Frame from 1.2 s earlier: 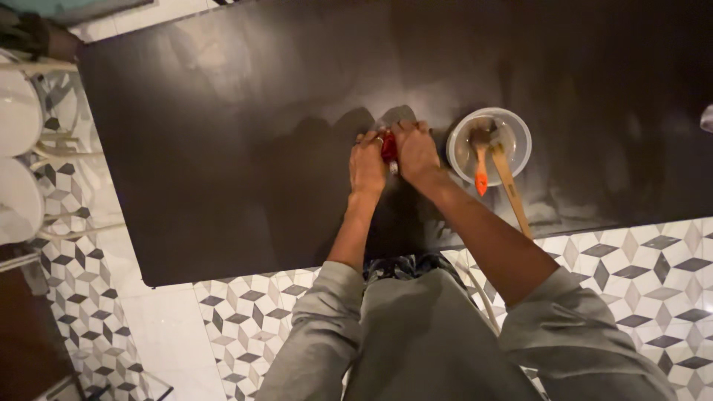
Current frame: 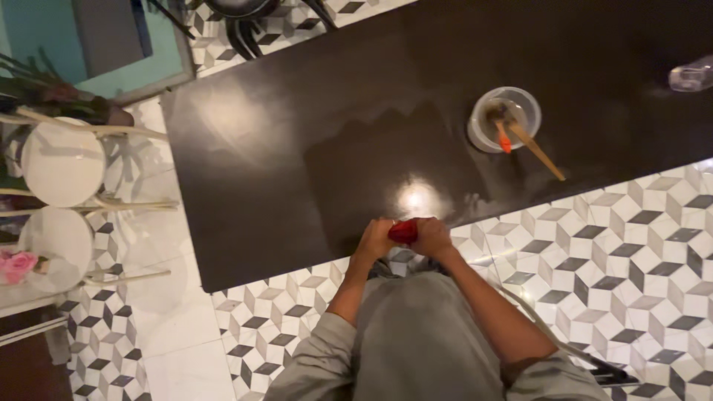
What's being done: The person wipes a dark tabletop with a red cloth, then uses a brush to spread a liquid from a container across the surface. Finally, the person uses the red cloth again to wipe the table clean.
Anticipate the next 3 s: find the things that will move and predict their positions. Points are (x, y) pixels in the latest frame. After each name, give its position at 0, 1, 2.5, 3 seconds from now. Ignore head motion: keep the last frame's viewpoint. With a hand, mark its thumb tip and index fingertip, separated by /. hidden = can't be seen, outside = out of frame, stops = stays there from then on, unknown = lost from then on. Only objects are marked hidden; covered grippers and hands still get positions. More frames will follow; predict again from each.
red cloth: (403, 232) (373, 200) (401, 165) (391, 162)
left hand: (403, 243)/(402, 231) (364, 198)/(360, 178) (398, 180)/(388, 158) (397, 173)/(383, 150)
right hand: (402, 246)/(410, 228) (375, 199)/(389, 181) (402, 184)/(397, 160) (400, 181)/(393, 156)

